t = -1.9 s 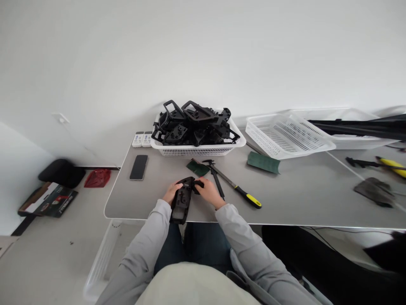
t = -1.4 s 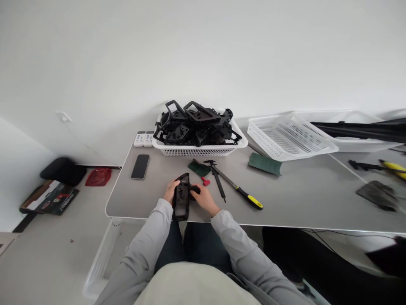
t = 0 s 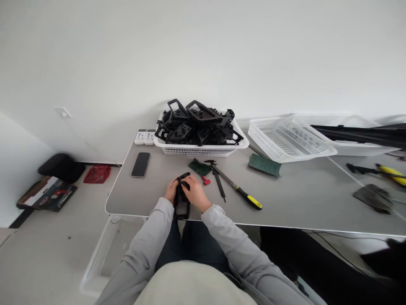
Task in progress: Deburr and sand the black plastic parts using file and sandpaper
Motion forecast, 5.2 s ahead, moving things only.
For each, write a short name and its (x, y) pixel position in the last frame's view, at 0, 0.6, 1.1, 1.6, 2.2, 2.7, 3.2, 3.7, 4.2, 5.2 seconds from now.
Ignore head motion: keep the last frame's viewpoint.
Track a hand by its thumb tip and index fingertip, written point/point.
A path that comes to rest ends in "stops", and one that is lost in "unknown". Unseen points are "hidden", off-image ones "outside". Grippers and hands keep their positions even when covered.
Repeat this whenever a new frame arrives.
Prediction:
black plastic switch panel frame: (182, 197) (182, 197) (183, 196) (182, 196) (182, 196) (183, 195) (183, 194) (179, 179) (175, 180) (174, 179)
small black plastic insert: (185, 185) (187, 184) (194, 188) (185, 184) (188, 191) (198, 193) (196, 203) (199, 186) (194, 184) (197, 183)
left hand: (182, 179)/(184, 177) (182, 179)/(184, 176) (181, 179)/(183, 176) (181, 179)/(183, 177) (181, 179)/(183, 175) (182, 178)/(182, 175) (179, 177)/(180, 176) (176, 179)/(174, 176) (174, 182)/(169, 178) (174, 183)/(168, 177)
right hand: (184, 184)/(180, 183) (186, 185)/(182, 184) (193, 189)/(189, 189) (188, 183)/(179, 179) (189, 193)/(182, 189) (198, 193)/(195, 190) (197, 202)/(194, 199) (199, 188)/(196, 184) (193, 186)/(186, 181) (199, 184)/(193, 179)

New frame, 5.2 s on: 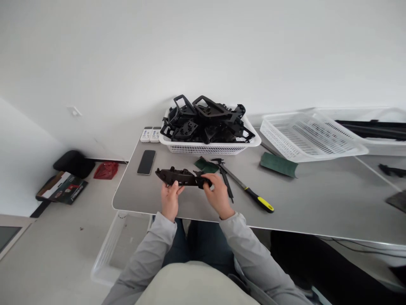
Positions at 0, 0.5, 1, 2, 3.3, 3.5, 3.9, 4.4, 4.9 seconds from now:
black plastic switch panel frame: (179, 177) (182, 179) (187, 178) (188, 178) (183, 176) (182, 178) (181, 176) (183, 177) (182, 180)
small black plastic insert: (203, 182) (195, 184) (194, 188) (197, 187) (210, 182) (196, 188) (208, 183) (206, 187) (194, 194)
left hand: (178, 181)/(173, 175) (190, 189)/(184, 180) (190, 192)/(190, 185) (189, 192)/(190, 184) (174, 178)/(172, 175) (176, 178)/(174, 175) (169, 177)/(168, 174) (167, 176)/(167, 175) (175, 173)/(181, 177)
right hand: (205, 183)/(198, 178) (191, 183)/(185, 179) (193, 184)/(189, 186) (195, 184)/(199, 183) (216, 177)/(214, 174) (201, 189)/(194, 184) (209, 186)/(203, 179) (209, 179)/(207, 177) (193, 190)/(193, 184)

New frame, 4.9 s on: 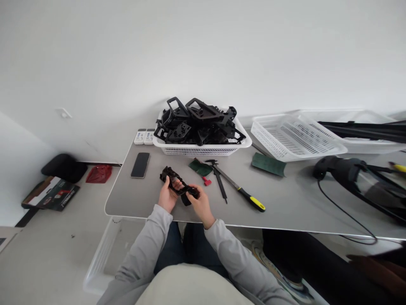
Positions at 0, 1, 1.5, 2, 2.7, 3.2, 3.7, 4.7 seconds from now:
black plastic switch panel frame: (176, 182) (180, 178) (183, 178) (184, 180) (184, 180) (179, 185) (179, 186) (181, 192)
small black plastic insert: (189, 196) (199, 193) (196, 192) (195, 181) (195, 184) (195, 172) (187, 165) (187, 165)
black caliper: (219, 180) (219, 180) (219, 180) (219, 180) (219, 180) (219, 180) (219, 176) (202, 177)
left hand: (169, 176)/(175, 180) (176, 180)/(176, 184) (176, 181)/(176, 188) (175, 180)/(178, 189) (175, 179)/(178, 191) (171, 175)/(175, 175) (171, 176)/(175, 176) (178, 178)/(178, 179)
right hand: (187, 192)/(188, 186) (200, 192)/(198, 190) (193, 193)/(188, 189) (191, 182)/(190, 176) (193, 182)/(190, 179) (191, 174)/(194, 164) (218, 183)/(218, 179) (207, 181)/(204, 178)

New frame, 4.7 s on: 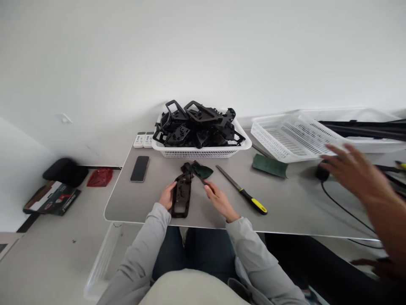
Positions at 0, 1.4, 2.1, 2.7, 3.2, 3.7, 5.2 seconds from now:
black plastic switch panel frame: (181, 197) (182, 202) (182, 202) (181, 180) (179, 187) (178, 181) (177, 182)
left hand: (178, 182)/(178, 183) (182, 187)/(185, 186) (182, 187)/(185, 186) (176, 186)/(175, 176) (169, 181)/(180, 181) (177, 184)/(176, 178) (179, 188)/(176, 179)
right hand: (207, 185)/(204, 181) (200, 189)/(198, 182) (201, 188)/(199, 180) (202, 188)/(201, 183) (190, 184)/(189, 181) (197, 190)/(198, 184) (204, 188)/(205, 184)

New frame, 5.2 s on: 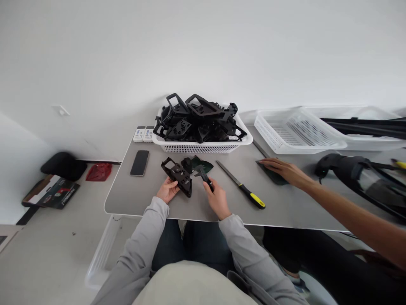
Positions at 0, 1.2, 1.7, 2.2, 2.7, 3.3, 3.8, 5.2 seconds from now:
black plastic switch panel frame: (177, 176) (168, 177) (169, 177) (186, 188) stops
black caliper: (207, 180) (194, 183) (196, 180) (202, 177) (203, 179) (198, 183) (198, 182) (228, 184)
left hand: (179, 182)/(176, 174) (179, 181)/(174, 176) (179, 180)/(174, 176) (185, 188)/(184, 187) (182, 180)/(179, 179) stops
right hand: (203, 182)/(204, 178) (191, 185)/(193, 182) (194, 178)/(193, 180) (199, 169)/(198, 167) (199, 179)/(201, 173) (195, 185)/(197, 179) (196, 184)/(197, 180) (207, 178)/(208, 175)

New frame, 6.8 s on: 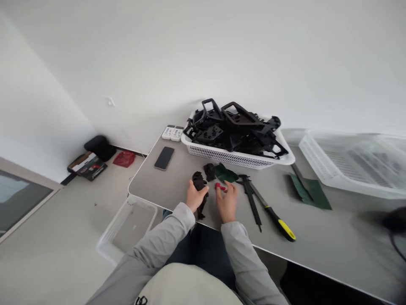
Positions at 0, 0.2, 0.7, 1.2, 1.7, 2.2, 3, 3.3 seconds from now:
black plastic switch panel frame: (200, 191) (197, 187) (125, 207) hidden hidden hidden hidden hidden
smartphone: (164, 158) (164, 158) (164, 158) (164, 158) (166, 156) (170, 157) (175, 160) (175, 160)
left hand: (208, 187)/(200, 184) (203, 188)/(197, 184) (133, 209)/(137, 199) (135, 190)/(132, 184) (172, 159)/(161, 157) (176, 158)/(166, 157) (165, 158)/(169, 160) (164, 157)/(168, 159)
right hand: (217, 186)/(219, 181) (205, 187)/(203, 182) (135, 206)/(131, 199) (141, 209)/(136, 210) (183, 180)/(180, 181) (181, 173)/(179, 172) (170, 168)/(180, 164) (171, 166)/(179, 166)

